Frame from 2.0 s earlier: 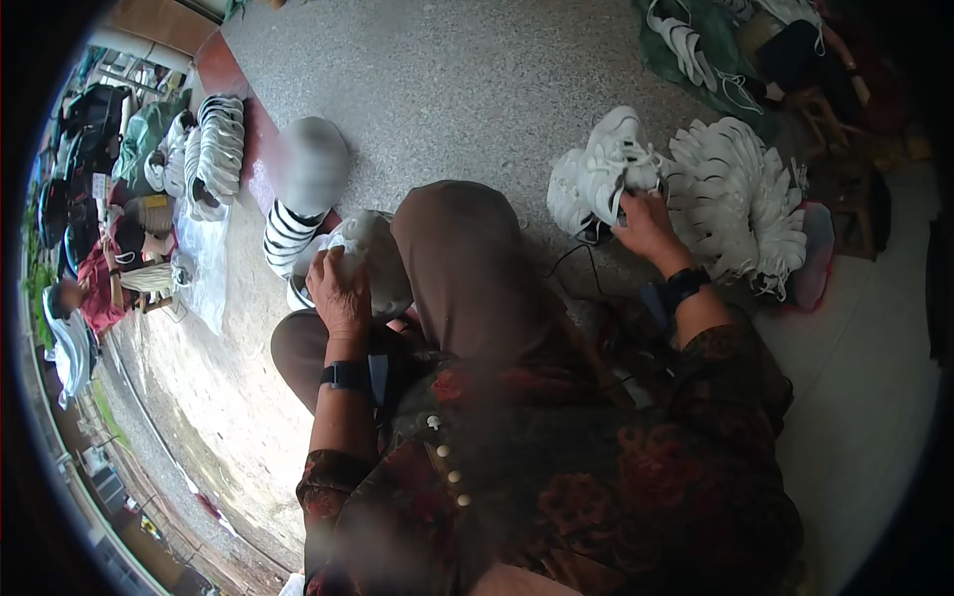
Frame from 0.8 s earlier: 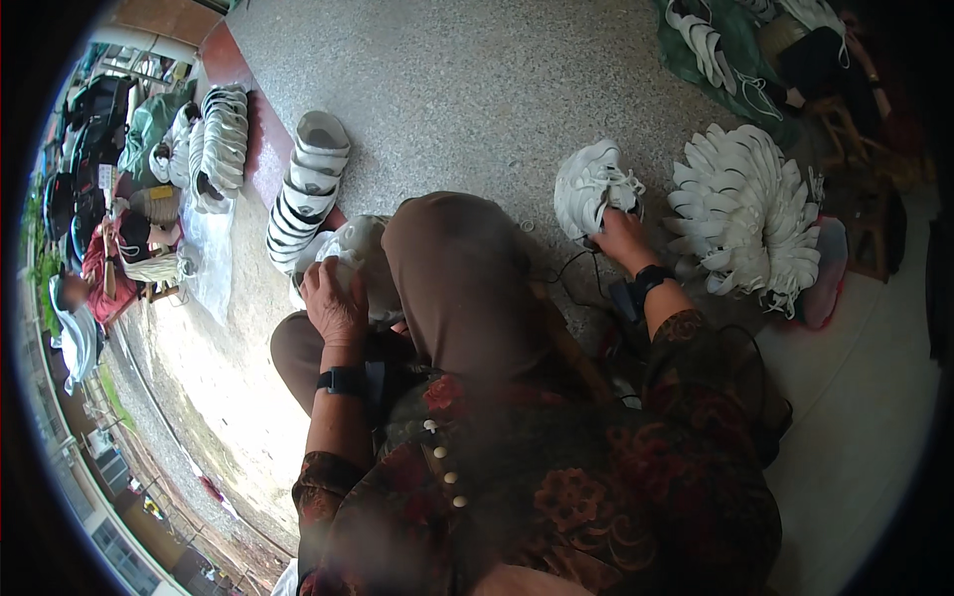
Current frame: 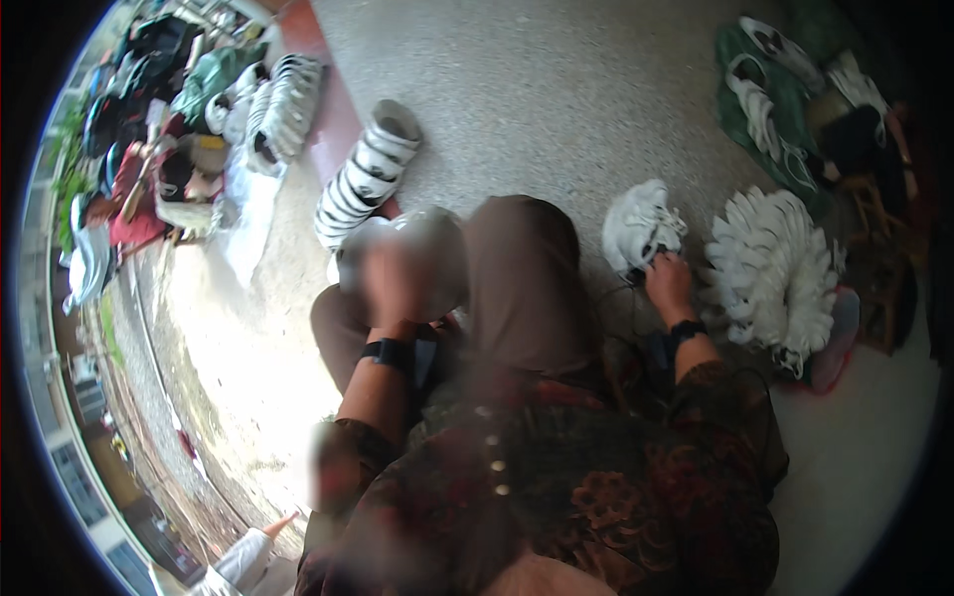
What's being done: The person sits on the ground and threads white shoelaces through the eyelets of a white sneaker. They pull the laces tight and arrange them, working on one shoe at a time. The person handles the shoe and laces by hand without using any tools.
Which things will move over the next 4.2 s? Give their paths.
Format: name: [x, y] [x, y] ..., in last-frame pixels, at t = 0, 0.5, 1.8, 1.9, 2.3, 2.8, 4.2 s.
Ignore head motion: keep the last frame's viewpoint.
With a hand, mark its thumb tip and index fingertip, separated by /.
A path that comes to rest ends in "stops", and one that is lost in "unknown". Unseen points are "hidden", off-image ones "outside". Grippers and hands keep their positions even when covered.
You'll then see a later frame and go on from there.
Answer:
nested white sneaker uppers: [386, 142] [386, 142] [385, 136] [390, 136] [397, 148] [413, 157] [347, 308]
left hand: [422, 257]/[406, 236] [412, 232]/[399, 226] [413, 149]/[403, 138] [403, 155]/[399, 155] [391, 167]/[391, 155] [395, 180]/[380, 170] [325, 333]/[307, 309]
right hand: [648, 268]/[657, 265] [602, 220]/[607, 213] [554, 236]/[566, 196] [553, 234]/[565, 195] unknown

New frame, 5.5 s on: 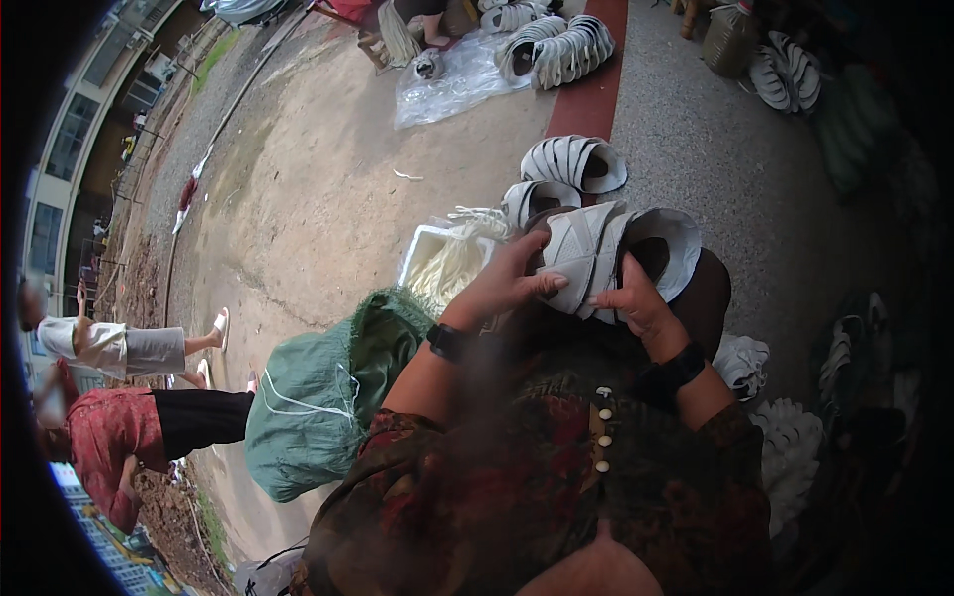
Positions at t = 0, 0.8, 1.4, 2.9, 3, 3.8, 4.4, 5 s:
nested white sneaker uppers: [614, 261] [611, 250] [657, 225] [644, 228] [644, 227] [646, 230] [641, 239] [641, 239]
left hand: [565, 286]/[552, 237] [556, 288]/[557, 244] [643, 282]/[637, 250] [630, 249]/[630, 218] [630, 250]/[630, 218] [633, 269]/[635, 243] [468, 276]/[463, 261] [447, 260]/[445, 256]
right hand: [595, 298]/[591, 243] [599, 292]/[607, 251] [658, 276]/[645, 235] [647, 262]/[667, 232] [646, 262]/[667, 232] [655, 308]/[676, 263] [704, 285]/[717, 263] [706, 285]/[718, 260]

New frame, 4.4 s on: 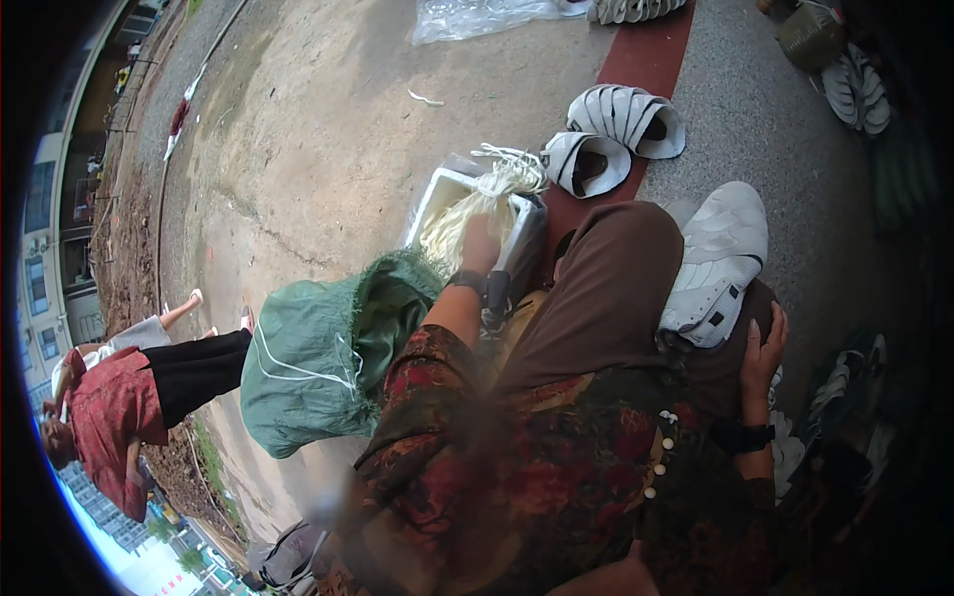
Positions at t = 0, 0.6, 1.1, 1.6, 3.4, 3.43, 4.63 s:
white shoelace: hidden [467, 206] [576, 307] [672, 344] [698, 269] [698, 269] [714, 262]
left hand: [492, 234]/[486, 214] [467, 210]/[465, 204] [589, 306]/[598, 301] [613, 320]/[616, 316] [682, 267]/[680, 260] [682, 266]/[679, 259] [699, 258]/[694, 253]
right hand: [757, 323]/[775, 302] [759, 325]/[778, 302] [742, 317]/[765, 284] [710, 371]/[706, 376] [710, 274]/[725, 266] stops

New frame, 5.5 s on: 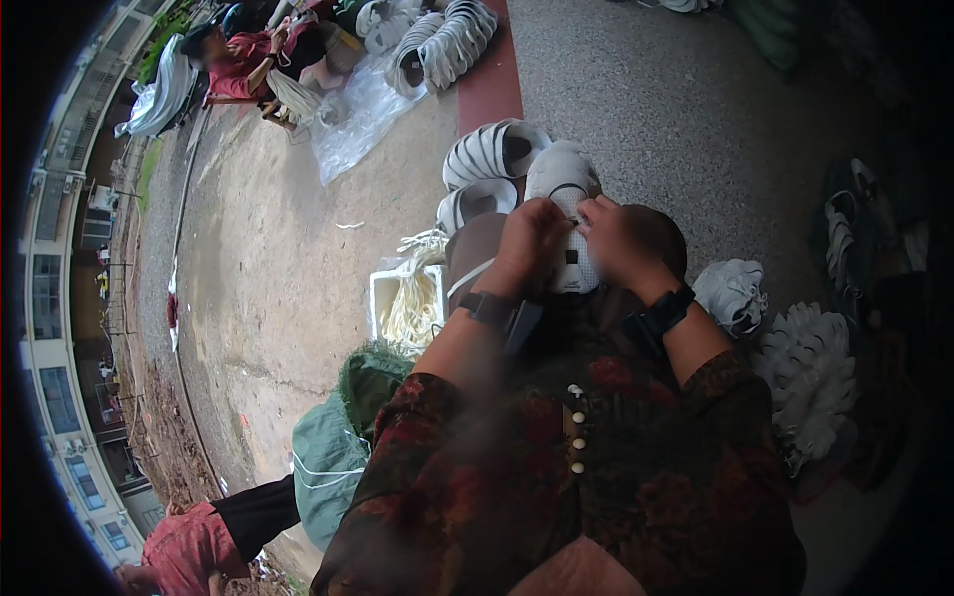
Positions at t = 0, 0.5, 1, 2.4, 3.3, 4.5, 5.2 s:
white shoelace: [574, 223] [574, 222] [562, 223] [572, 219] [565, 218] [552, 230] [561, 223]
left hand: [564, 225]/[557, 221] [546, 231]/[542, 222] [516, 252]/[518, 241] [359, 284]/[359, 285] [381, 320]/[385, 327] [533, 267]/[542, 252] [574, 266]/[583, 241]
right hand: [583, 228]/[585, 216] [626, 217]/[627, 214] [599, 225]/[600, 224] [894, 275]/[893, 280] [641, 241]/[650, 244] [583, 213]/[586, 213] [590, 242]/[590, 220]

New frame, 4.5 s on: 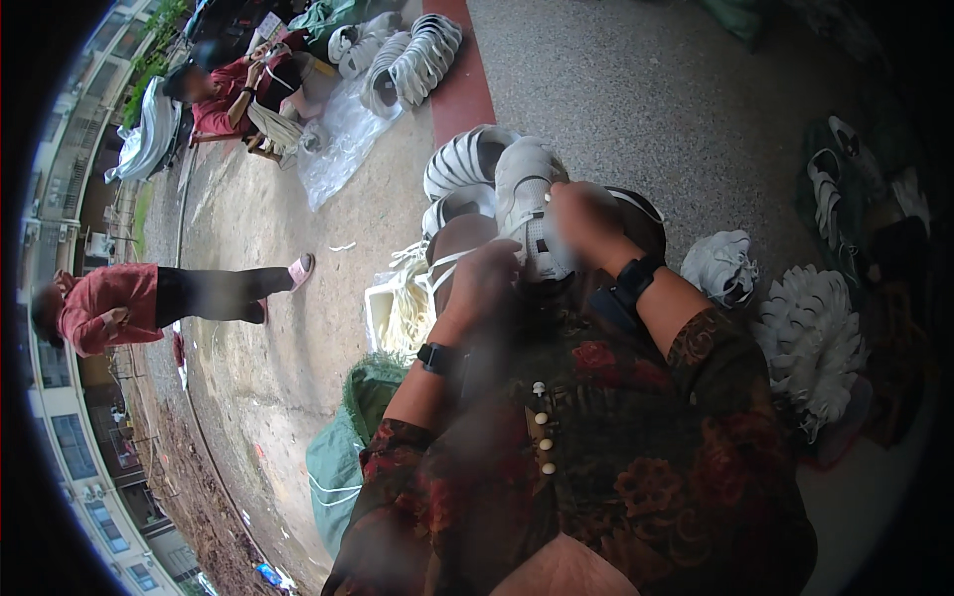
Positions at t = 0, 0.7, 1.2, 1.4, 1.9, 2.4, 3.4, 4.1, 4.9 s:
white shoelace: [525, 222] [533, 215] [537, 205] [539, 207] [543, 198] [509, 220] [528, 203] [532, 198] [526, 210]
left hand: [509, 259]/[517, 245] [550, 254]/[555, 229] [541, 236]/[551, 214] [544, 238]/[552, 218] [555, 213]/[546, 212] [471, 258]/[476, 256] [522, 199]/[515, 200] [534, 204]/[524, 205] [521, 216]/[521, 213]
right hand: [554, 203]/[557, 202] [564, 229]/[561, 208] [556, 208]/[558, 204] [563, 210]/[562, 209] [569, 210]/[561, 208] [547, 213]/[546, 212] [543, 220]/[533, 201] [541, 207]/[536, 198] [536, 208]/[535, 207]

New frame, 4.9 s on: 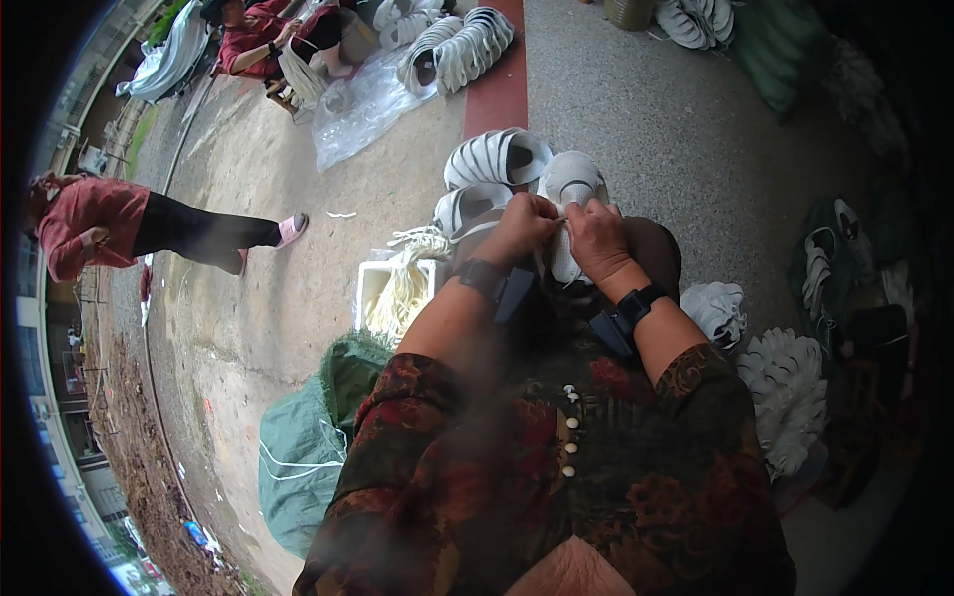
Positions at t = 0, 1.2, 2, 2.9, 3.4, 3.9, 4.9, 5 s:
white shoelace: [562, 219] [581, 222] [586, 215] [578, 223] [621, 212] [623, 233] stops
left hand: [556, 224]/[555, 221] [571, 259]/[563, 260] [575, 221]/[577, 217] [574, 226]/[575, 221] [576, 254]/[575, 251] [556, 206]/[550, 196] [558, 199]/[559, 201] [560, 202]/[561, 205]
right hand: [572, 219]/[571, 218] [644, 208]/[639, 207] [594, 218]/[591, 216] [579, 234]/[579, 240] [865, 185]/[856, 187] unknown

